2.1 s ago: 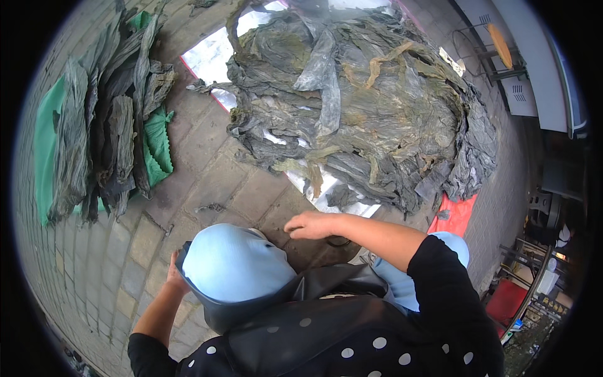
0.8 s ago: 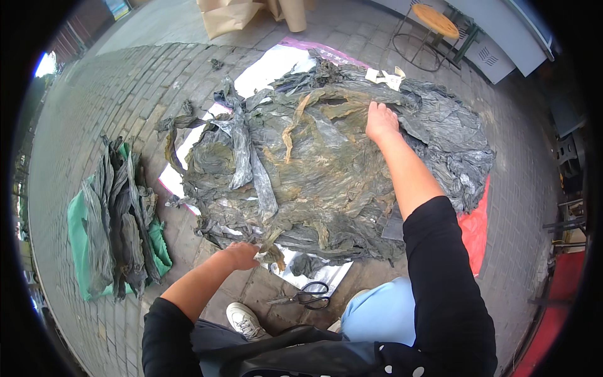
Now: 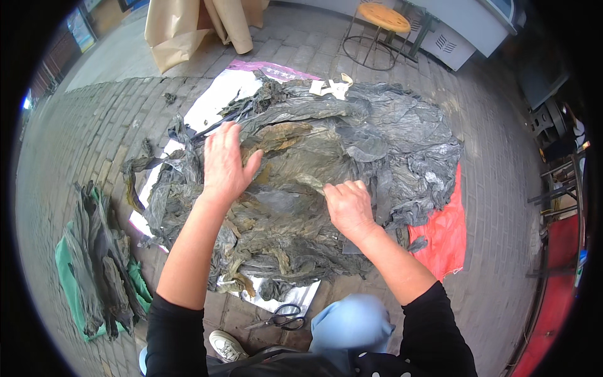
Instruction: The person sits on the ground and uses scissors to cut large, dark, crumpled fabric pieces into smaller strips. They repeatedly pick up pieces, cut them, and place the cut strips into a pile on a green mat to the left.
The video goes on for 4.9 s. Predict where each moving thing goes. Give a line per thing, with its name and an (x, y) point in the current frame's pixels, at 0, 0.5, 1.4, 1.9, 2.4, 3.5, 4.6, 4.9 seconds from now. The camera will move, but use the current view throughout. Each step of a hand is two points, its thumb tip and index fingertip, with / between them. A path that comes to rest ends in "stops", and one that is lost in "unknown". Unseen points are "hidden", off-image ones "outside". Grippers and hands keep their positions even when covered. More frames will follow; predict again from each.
large bundle of dark crumpled sheets: (287, 165) (270, 164) (255, 148) (246, 175) (217, 180) (231, 155) (253, 104) (224, 146)
left hand: (256, 154)/(237, 126) (282, 205)/(266, 203) (231, 208)/(221, 204) (158, 205)/(156, 179) (164, 235)/(168, 208) (150, 125)/(149, 110) (135, 163)/(132, 166) (147, 182)/(141, 170)
right hand: (333, 199)/(329, 193) (312, 110)/(315, 95) (351, 114)/(322, 79) (404, 217)/(402, 203) (202, 229)/(187, 176) (221, 211)/(208, 184) (274, 44)/(282, 29) (188, 137)/(198, 117)

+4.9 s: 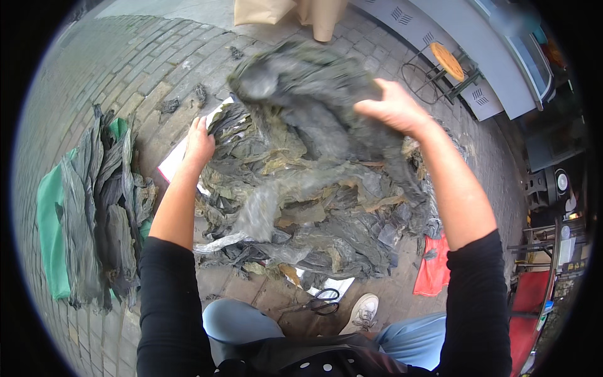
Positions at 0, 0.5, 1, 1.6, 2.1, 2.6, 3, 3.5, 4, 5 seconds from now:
black-handled scissors: (314, 303) (314, 303) (314, 303) (314, 303) (314, 303) (314, 303) (314, 303) (314, 303) (314, 303) (328, 292)
large bundle of dark crumpled sheets: (306, 123) (312, 160) (334, 176) (324, 180) (337, 189) (402, 119) (333, 172) (321, 168) (342, 176) (310, 166)
left hand: (209, 129)/(204, 114) (233, 188)/(234, 163) (215, 241)/(224, 227) (317, 258)/(305, 261) (333, 209)/(350, 205) (392, 105)/(399, 97) (311, 223)/(302, 219) (303, 197)/(296, 200) (337, 163)/(330, 169) (205, 138)/(197, 137)
right hand: (362, 108)/(357, 93) (329, 154)/(323, 131) (406, 223)/(404, 212) (420, 161)/(409, 153) (436, 212)/(421, 206) (531, 179)/(523, 170) (401, 249)/(387, 224) (416, 179)/(423, 150) (409, 222)/(411, 215) (332, 298)/(323, 284)

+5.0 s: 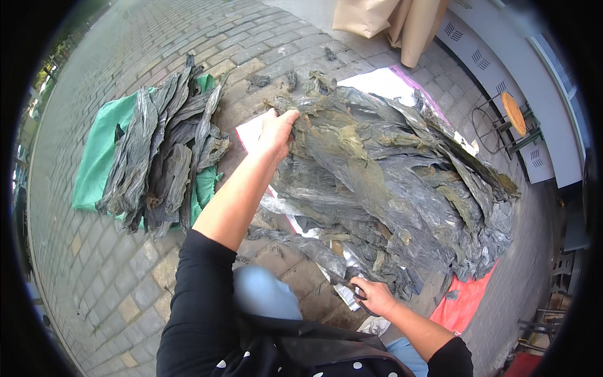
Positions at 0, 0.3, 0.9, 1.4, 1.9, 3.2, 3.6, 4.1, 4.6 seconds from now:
black-handled scissors: (354, 289) (407, 252) (455, 217) (432, 213) (481, 212) (469, 198) (459, 183) (537, 226) (525, 217)
large bundle of dark crumpled sheets: (377, 170) (381, 164) (409, 184) (378, 188) (388, 161) (415, 180) (410, 178) (431, 181) (435, 169)
left hand: (299, 111)/(290, 109) (357, 144)/(351, 118) (444, 44)/(439, 48) (356, 73)/(361, 75) unknown
right hand: (355, 298)/(353, 282) (396, 265)/(400, 236) (446, 216)/(461, 206) (425, 210)/(432, 199) (475, 206)/(486, 198) (461, 207)/(474, 189) (455, 199)/(458, 176) (526, 232)/(531, 208) (520, 209)/(523, 185)

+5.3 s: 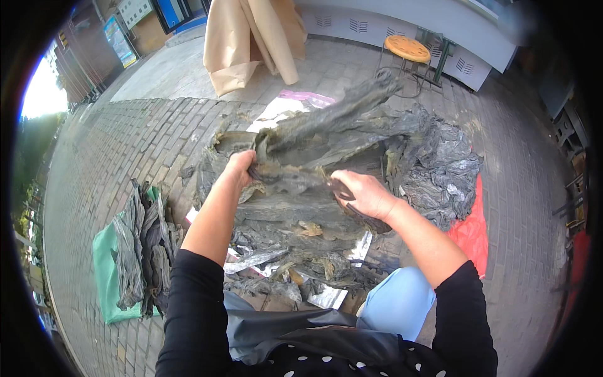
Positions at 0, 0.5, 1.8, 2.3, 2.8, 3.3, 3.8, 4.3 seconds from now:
black-handled scissors: (338, 188) (409, 58) (318, 177) (337, 221) (353, 264) (349, 190) (326, 210) (438, 57)
large bundle of dark crumpled sheets: (306, 170) (306, 144) (298, 161) (313, 174) (308, 185) (287, 173) (298, 184) (312, 172)
left hand: (256, 155)/(258, 151) outside unknown
right hand: (336, 196)/(331, 175) (386, 73)/(393, 52) (314, 196)/(323, 171) (337, 239)/(334, 217) (359, 271)/(348, 260) (339, 202)/(344, 178) (318, 220)/(328, 205) (422, 63)/(416, 48)

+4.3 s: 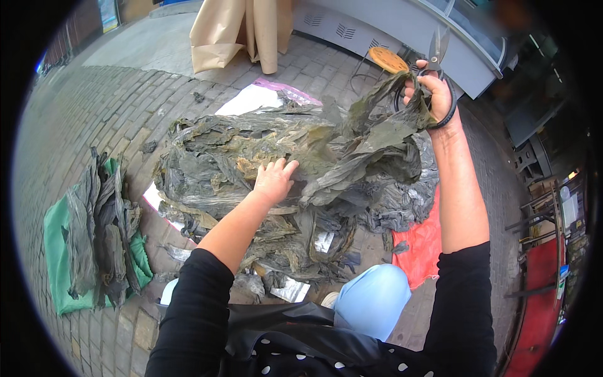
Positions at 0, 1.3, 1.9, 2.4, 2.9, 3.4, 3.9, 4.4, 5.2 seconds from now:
black-handled scissors: (436, 74) (324, 90) (282, 251) (257, 229) (247, 244) (239, 237) (239, 243) (237, 249) (219, 253)
large bundle of dark crumpled sheets: (283, 160) (261, 174) stops
narrow dark strip with olive edges: hidden hidden hidden hidden (229, 205) (217, 231) (225, 243) (87, 182) (101, 288)
left hand: (286, 185)/(294, 164) (142, 153)/(127, 146) (233, 182)/(232, 173) (227, 218)/(229, 213) (215, 214)/(219, 212) (216, 218)/(219, 229) (219, 242)/(216, 243) (43, 156)/(46, 152) (35, 268)/(35, 267)
right hand: (422, 75)/(419, 62) (301, 92)/(302, 74) (272, 256)/(274, 250) (253, 224)/(252, 235) (242, 250)/(239, 246) (237, 236)/(231, 237) (233, 238)/(233, 246) (234, 253)/(237, 258) (212, 260)/(217, 256)

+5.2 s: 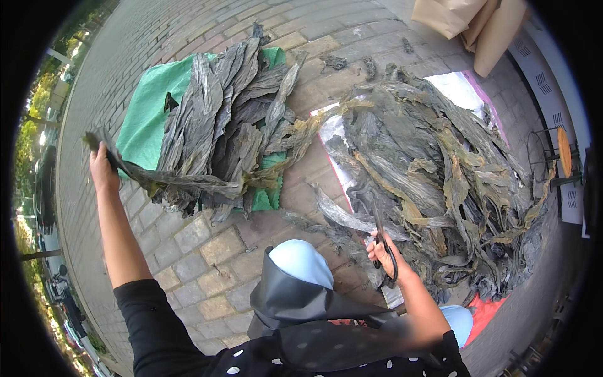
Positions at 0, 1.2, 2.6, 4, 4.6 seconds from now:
black-handled scissors: (382, 240) (394, 286) (454, 301) (432, 217) (382, 212)
narrow dark strip with olive edges: (193, 184) (193, 71) hidden (268, 298) (268, 298)
long dark strip with a wide crumpled end: hidden hidden (370, 84) hidden (178, 143)
left hand: (102, 143)/(104, 140) (185, 101)/(178, 78) outside unknown
right hand: (375, 248)/(372, 237) (385, 284)/(388, 271) (444, 307)/(451, 294) (451, 222)/(418, 201) (393, 209)/(373, 201)

